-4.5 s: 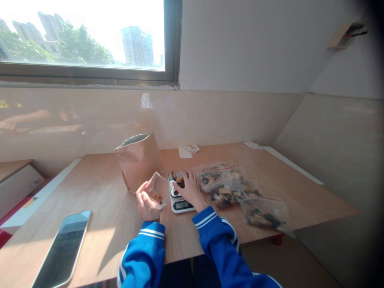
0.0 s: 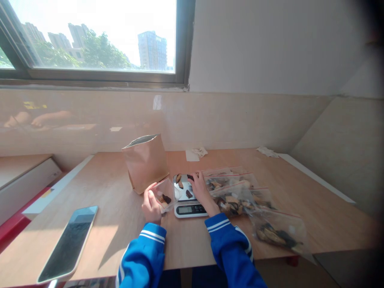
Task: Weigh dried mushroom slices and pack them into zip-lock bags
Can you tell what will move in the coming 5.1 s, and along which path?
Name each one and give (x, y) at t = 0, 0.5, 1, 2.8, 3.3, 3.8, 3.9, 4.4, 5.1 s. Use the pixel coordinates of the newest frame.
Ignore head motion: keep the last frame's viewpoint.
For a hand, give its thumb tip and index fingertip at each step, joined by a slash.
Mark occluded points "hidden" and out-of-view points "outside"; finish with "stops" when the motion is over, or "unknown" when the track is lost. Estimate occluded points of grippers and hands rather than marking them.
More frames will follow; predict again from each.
bunch of dried mushroom slices: (190, 178) (160, 174) (162, 193) hidden hidden hidden hidden hidden hidden
few dried mushroom slices: (188, 192) (188, 192) (188, 192) (179, 182) (179, 183) (179, 179) (175, 183) (170, 188) (176, 182)
right hand: (191, 177)/(186, 177) (159, 176)/(155, 176) (159, 197)/(156, 187) (181, 184)/(178, 180) (181, 183)/(177, 180) (178, 178)/(174, 174) (174, 182)/(173, 177) (169, 188)/(167, 189) (175, 183)/(173, 180)

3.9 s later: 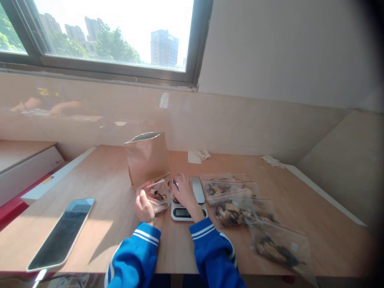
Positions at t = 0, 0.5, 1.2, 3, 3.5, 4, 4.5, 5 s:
clear zip-lock bag with red seal: (158, 195) (157, 198) (156, 196) (139, 211) (177, 219) (187, 233) (187, 237) (190, 234)
left hand: (143, 191)/(149, 184) (141, 192)/(147, 185) (141, 192)/(148, 185) (120, 214)/(130, 201) (148, 213)/(156, 201) (164, 222)/(168, 220) (160, 221)/(160, 217) (169, 222)/(170, 216)
right hand: (175, 182)/(173, 177) (169, 188)/(167, 188) (175, 183)/(173, 180) (166, 208)/(160, 205) (185, 220)/(182, 218) (216, 222)/(204, 213) (219, 226)/(208, 220) (212, 222)/(208, 215)

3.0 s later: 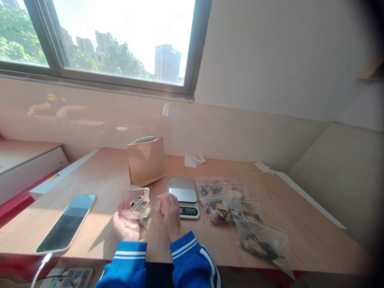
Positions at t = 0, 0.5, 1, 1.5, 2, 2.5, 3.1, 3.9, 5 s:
clear zip-lock bag with red seal: (137, 206) (171, 212) (178, 224) (178, 228) (181, 224) (181, 226) (179, 228) stops
left hand: (120, 207)/(129, 197) (145, 205)/(152, 197) (159, 214)/(162, 214) (155, 212)/(156, 210) (163, 213)/(164, 210) (160, 214)/(161, 211) (157, 214)/(156, 214) (164, 214)/(163, 213) (162, 214)/(161, 214)
right hand: (161, 203)/(156, 200) (177, 213)/(175, 211) (203, 213)/(194, 207) (206, 218)/(197, 214) (200, 215)/(197, 210) (204, 213)/(204, 205) (203, 216)/(200, 212) (200, 215)/(200, 212) (198, 215)/(192, 211)

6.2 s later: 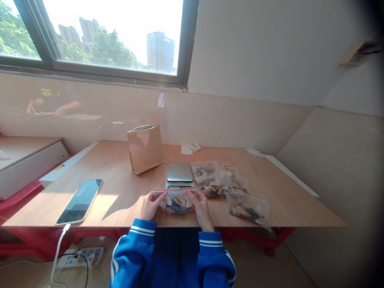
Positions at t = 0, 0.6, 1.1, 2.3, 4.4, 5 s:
clear zip-lock bag with red seal: (176, 202) (177, 202) (176, 203) (177, 200) (203, 202) (215, 196)
left hand: (167, 193)/(167, 193) (170, 193)/(171, 193) (171, 193)/(171, 194) (174, 193)/(173, 193) (163, 186)/(177, 191) (141, 187)/(148, 184)
right hand: (188, 192)/(186, 192) (190, 192)/(186, 189) (185, 193)/(184, 195) (181, 192)/(180, 194) (226, 184)/(211, 192) (230, 182)/(232, 178)

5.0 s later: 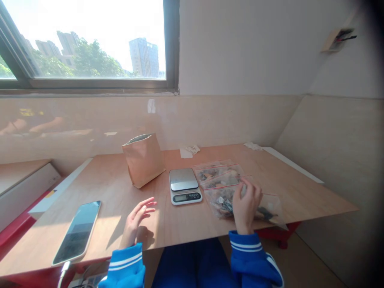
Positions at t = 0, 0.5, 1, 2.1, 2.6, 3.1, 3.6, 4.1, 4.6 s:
clear zip-lock bag with red seal: (225, 202) (218, 198) (214, 189) (212, 189) (212, 192) (214, 194) (215, 194) (177, 213) (161, 207)
smartphone with charging cable: (79, 232) (81, 228) (81, 224) (85, 229) (87, 234) (89, 229) (91, 223) stops
left hand: (146, 205)/(152, 200) (97, 224)/(71, 224) (98, 222)/(69, 233) (97, 224)/(72, 236) (97, 230)/(75, 242) unknown
right hand: (239, 185)/(240, 179) (221, 191)/(222, 184) (216, 181)/(216, 175) (216, 182)/(216, 177) (217, 185)/(215, 179) (217, 186)/(216, 180) (217, 186)/(216, 181) (180, 194)/(171, 194) (163, 205)/(164, 203)

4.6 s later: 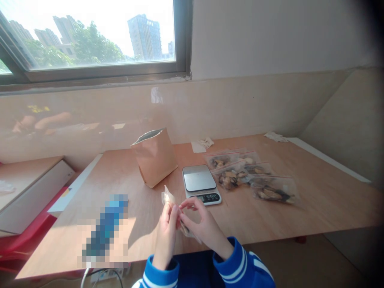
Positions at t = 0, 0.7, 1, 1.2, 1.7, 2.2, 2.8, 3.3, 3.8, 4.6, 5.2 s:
clear zip-lock bag with red seal: (179, 214) (187, 205) (178, 204) (178, 199) (173, 197) (171, 199) (173, 203) (174, 206) (172, 196) stops
handful of dried mushroom slices: hidden (188, 202) (181, 201) (175, 196) (173, 196) (171, 200) (168, 206) (174, 201) (187, 183) (158, 122) (153, 136)
left hand: (178, 206)/(180, 215) (159, 204)/(160, 219) (169, 201)/(178, 196) (168, 194)/(174, 186) (164, 193)/(169, 184) (163, 193)/(172, 187) unknown
right hand: (181, 213)/(182, 210) (211, 190)/(212, 206) (201, 192)/(196, 205) (197, 191)/(197, 189) (169, 197)/(162, 183) (168, 204)/(166, 198) (168, 207)/(162, 205) (175, 207)/(168, 202) (180, 185)/(183, 178) (157, 125)/(159, 118) (155, 137)/(153, 132)

